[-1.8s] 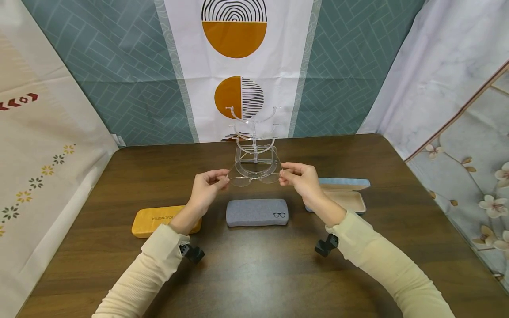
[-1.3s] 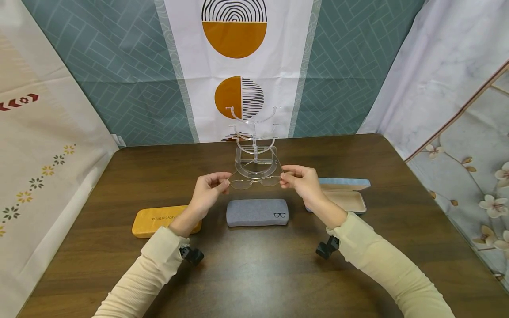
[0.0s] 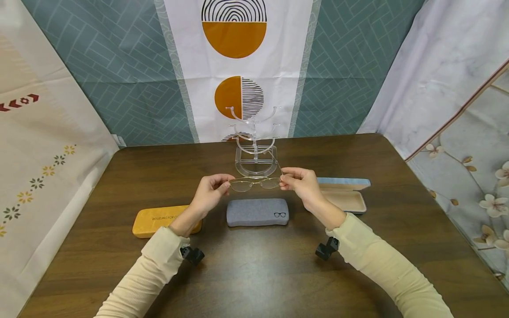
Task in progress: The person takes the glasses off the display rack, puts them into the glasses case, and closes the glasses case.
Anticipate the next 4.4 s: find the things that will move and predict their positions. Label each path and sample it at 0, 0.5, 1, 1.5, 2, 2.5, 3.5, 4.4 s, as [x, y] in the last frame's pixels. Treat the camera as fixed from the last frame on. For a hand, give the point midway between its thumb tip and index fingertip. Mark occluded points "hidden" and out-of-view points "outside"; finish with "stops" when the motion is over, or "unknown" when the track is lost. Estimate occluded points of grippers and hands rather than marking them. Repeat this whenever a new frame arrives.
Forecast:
right hand: [279, 174] [279, 175] [278, 175] [277, 176] [276, 178] [276, 178] [283, 180] [282, 186]

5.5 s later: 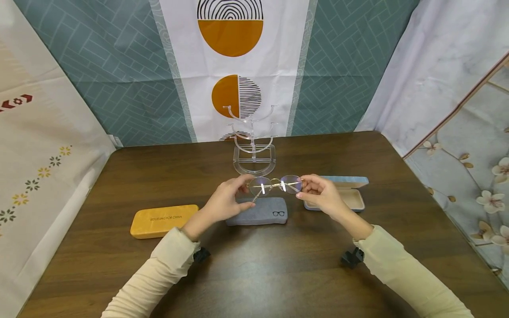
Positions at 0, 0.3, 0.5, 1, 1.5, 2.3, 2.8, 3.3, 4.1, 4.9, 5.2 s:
gold wire-frame glasses: [276, 184] [283, 186] [288, 186] [299, 188] [309, 189] [323, 190] [330, 189] [332, 192] [334, 195] stops
left hand: [252, 193] [260, 193] [265, 193] [276, 193] [287, 194] [299, 194] [304, 194] [307, 199] [308, 203] [307, 189] [308, 175]
right hand: [296, 189] [303, 190] [308, 191] [319, 193] [328, 194] [341, 196] [348, 196] [350, 198] [352, 200] [366, 187] [368, 179]

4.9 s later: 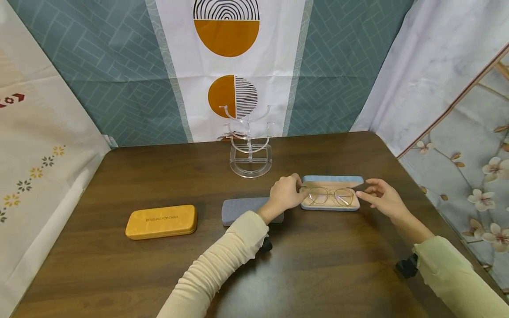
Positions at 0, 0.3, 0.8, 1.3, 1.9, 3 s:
left hand: [303, 188] [304, 174] [308, 176] [308, 180] [308, 195] [286, 184]
right hand: [361, 186] [363, 178] [357, 177] [357, 181] [357, 196] [323, 179]

